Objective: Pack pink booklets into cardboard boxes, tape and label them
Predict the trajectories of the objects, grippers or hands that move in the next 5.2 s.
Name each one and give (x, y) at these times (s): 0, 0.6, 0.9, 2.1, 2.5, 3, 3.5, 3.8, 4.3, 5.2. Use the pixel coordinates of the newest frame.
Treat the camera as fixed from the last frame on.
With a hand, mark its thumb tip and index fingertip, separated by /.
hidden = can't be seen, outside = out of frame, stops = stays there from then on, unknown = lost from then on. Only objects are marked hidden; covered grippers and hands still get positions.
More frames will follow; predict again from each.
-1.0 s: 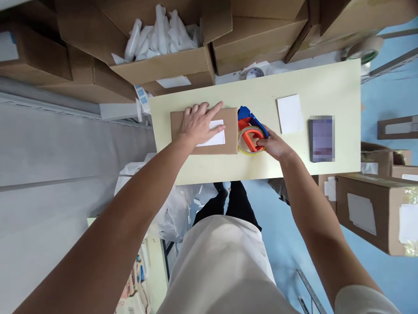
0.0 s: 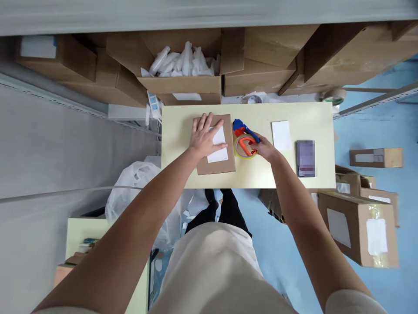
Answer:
small cardboard box: (214, 145) (213, 145) (206, 145) (214, 153) (217, 151) (217, 152) (222, 151) (223, 149) (222, 151) (221, 145)
orange and blue tape dispenser: (245, 140) (250, 154) (245, 145) outside outside outside stops
left hand: (225, 146)/(221, 121) (213, 145)/(194, 125) (222, 144)/(217, 123) (195, 159)/(186, 144) (198, 161)/(189, 147) (200, 170)/(191, 158) (199, 153)/(190, 144) (201, 156)/(194, 144) (207, 157)/(209, 146) (273, 139)/(271, 132)
right hand: (248, 145)/(246, 138) (252, 162)/(251, 149) (244, 141)/(243, 136) unknown

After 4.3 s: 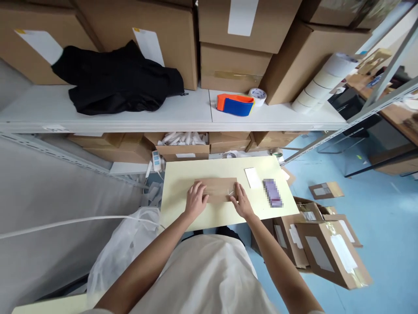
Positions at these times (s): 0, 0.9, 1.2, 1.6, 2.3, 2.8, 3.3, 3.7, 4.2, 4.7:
white adhesive label: (252, 178) (252, 178) (252, 178) (252, 180) (257, 169) (247, 161) (243, 161) (243, 164) (251, 160) (240, 179)
left hand: (206, 195)/(207, 187) (248, 179)/(245, 175) (247, 178)/(244, 175) (247, 178)/(244, 176) (254, 171)/(254, 174) (251, 161)/(253, 156) (252, 163)/(252, 166) (249, 159)/(247, 163) (250, 151)/(249, 153) (237, 193)/(234, 190)
right hand: (231, 197)/(237, 183) (253, 183)/(250, 181) (254, 183)/(250, 181) (254, 190)/(248, 186) (260, 172)/(260, 165) (250, 163)/(249, 165) (251, 167)/(249, 172) (251, 171)/(250, 165) (257, 164)/(260, 155) (239, 199)/(238, 188)

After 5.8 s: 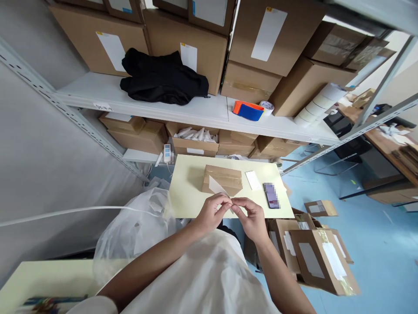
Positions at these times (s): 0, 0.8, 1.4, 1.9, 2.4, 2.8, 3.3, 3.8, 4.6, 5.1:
white adhesive label: (219, 188) (224, 200) (245, 182) (245, 180) (233, 183) (227, 192) (224, 191) (225, 177) (223, 179) (223, 181)
label backing paper: hidden (215, 183) (188, 179) (196, 169) (202, 161) stops
left hand: (232, 204)/(233, 211) (212, 197)/(208, 201) (186, 164)/(187, 167) (198, 139)/(196, 134) (223, 185)/(224, 185) (216, 190)/(215, 189) (212, 186)/(211, 182) (216, 174)/(210, 165) (213, 176)/(210, 165) (214, 177)/(214, 168)
right hand: (233, 208)/(231, 204) (237, 204)/(237, 208) (261, 188)/(260, 193) (254, 182)/(254, 185) (232, 189)/(230, 186) (242, 191)/(242, 196) (239, 188)/(238, 192) (237, 174)/(238, 174) (235, 178)/(237, 174) (231, 183)/(237, 175)

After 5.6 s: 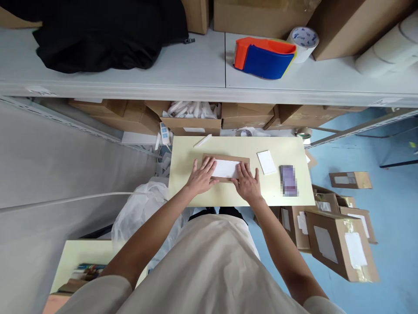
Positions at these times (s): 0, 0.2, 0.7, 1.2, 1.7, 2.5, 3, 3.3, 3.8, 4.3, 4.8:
small cardboard box: (225, 168) (225, 168) (225, 168) (227, 169) (229, 170) (347, 204) (331, 189) stops
white adhesive label: (225, 168) (226, 170) (226, 170) (226, 170) (231, 175) (389, 220) hidden hidden hidden hidden hidden
left hand: (218, 180)/(219, 163) (217, 189)/(220, 169) (212, 175)/(215, 164) (206, 168)/(201, 160) (213, 171)/(208, 165) (372, 205)/(355, 189) (318, 216)/(314, 206) (273, 204)/(270, 196) (165, 245)/(160, 234) (149, 271)/(146, 260) (129, 313)/(125, 309)
right hand: (232, 178)/(236, 164) (225, 188)/(230, 169) (229, 188)/(232, 174) (251, 178)/(254, 173) (253, 185)/(254, 180) (410, 256)/outside (372, 246)/(377, 235) (319, 216)/(315, 202) (212, 216)/(208, 200) (185, 217)/(177, 210) (154, 245)/(148, 246)

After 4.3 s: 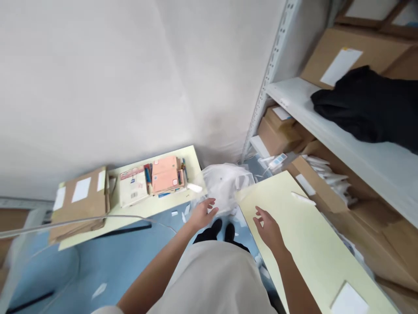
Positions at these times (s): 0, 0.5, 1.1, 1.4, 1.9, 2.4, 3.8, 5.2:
pink booklet: (165, 181) (165, 181) (165, 181) (165, 181) (164, 183) (160, 185) (280, 246) (324, 255)
left hand: (217, 208)/(217, 201) (188, 207)/(186, 202) (156, 197)/(153, 185) (154, 193)/(160, 187) (155, 196)/(159, 194) (146, 190)/(153, 189) (260, 242)/(256, 239) (297, 241)/(296, 238)
right hand: (257, 217)/(255, 207) (229, 202)/(224, 197) (180, 196)/(173, 186) (178, 190)/(169, 180) (174, 188)/(171, 187) (169, 180)/(168, 178) (310, 257)/(307, 253) (352, 259)/(344, 251)

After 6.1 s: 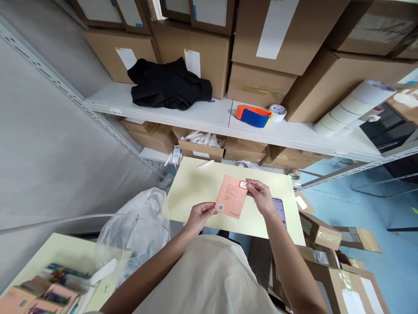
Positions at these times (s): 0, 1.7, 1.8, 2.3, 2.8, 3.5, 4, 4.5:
pink booklet: (231, 196) (227, 200) (226, 199) (197, 181) (189, 168) stops
left hand: (218, 209)/(218, 206) (218, 204)/(218, 199) (216, 205)/(217, 198) (191, 190)/(191, 181) (184, 174)/(185, 170) (198, 171)/(199, 166) (248, 138)/(246, 134) unknown
right hand: (248, 184)/(246, 182) (238, 202)/(235, 199) (237, 201)/(234, 198) (203, 184)/(203, 180) (195, 173)/(195, 169) (209, 180)/(210, 177) (269, 130)/(270, 128) (268, 118)/(265, 121)

